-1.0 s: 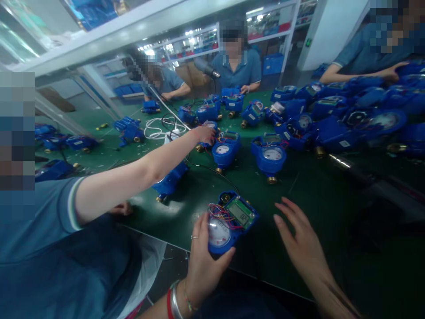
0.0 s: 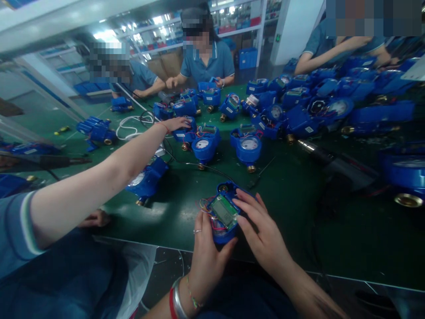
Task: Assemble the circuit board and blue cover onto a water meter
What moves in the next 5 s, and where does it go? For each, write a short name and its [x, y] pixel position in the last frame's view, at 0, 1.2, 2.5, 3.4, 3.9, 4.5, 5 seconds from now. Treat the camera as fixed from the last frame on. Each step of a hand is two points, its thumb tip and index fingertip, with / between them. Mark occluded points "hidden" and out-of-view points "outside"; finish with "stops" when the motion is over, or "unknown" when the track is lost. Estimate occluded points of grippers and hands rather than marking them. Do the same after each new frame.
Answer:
blue water meter with white dial: [224, 217] [227, 215] [230, 213] [230, 212] [230, 211] [227, 209] [229, 213]
circuit board with display in blue cover: [224, 211] [229, 212] [234, 211] [233, 211] [233, 210] [230, 202] [237, 201]
left hand: [229, 236]/[207, 208] [232, 231]/[215, 198] [239, 230]/[222, 196] [242, 231]/[222, 196] [241, 231]/[222, 197] [234, 225]/[219, 193] [234, 227]/[221, 195]
right hand: [241, 218]/[234, 201] [246, 221]/[237, 203] [251, 219]/[243, 200] [251, 218]/[243, 199] [251, 218]/[243, 199] [251, 226]/[240, 202] [255, 229]/[246, 207]

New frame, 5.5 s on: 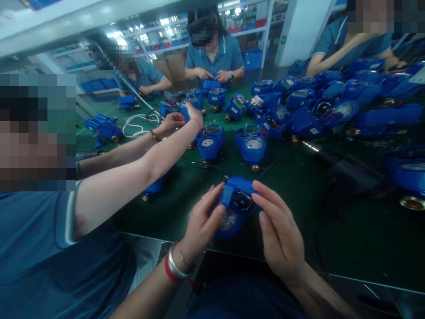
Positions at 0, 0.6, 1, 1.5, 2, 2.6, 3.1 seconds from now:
circuit board with display in blue cover: [238, 189] [238, 186] [245, 194] [239, 195] [236, 188] [233, 184] [220, 180]
left hand: [225, 207]/[225, 186] [236, 199]/[236, 190] [234, 209]/[241, 196] [233, 205]/[232, 198] [226, 184]/[225, 190] [222, 160]/[233, 162] [217, 167]/[224, 162]
right hand: [260, 217]/[251, 194] [248, 198]/[242, 176] [255, 197]/[248, 183] [255, 206]/[251, 188] [256, 200]/[253, 180] [250, 182]/[244, 177] [235, 172]/[230, 167]

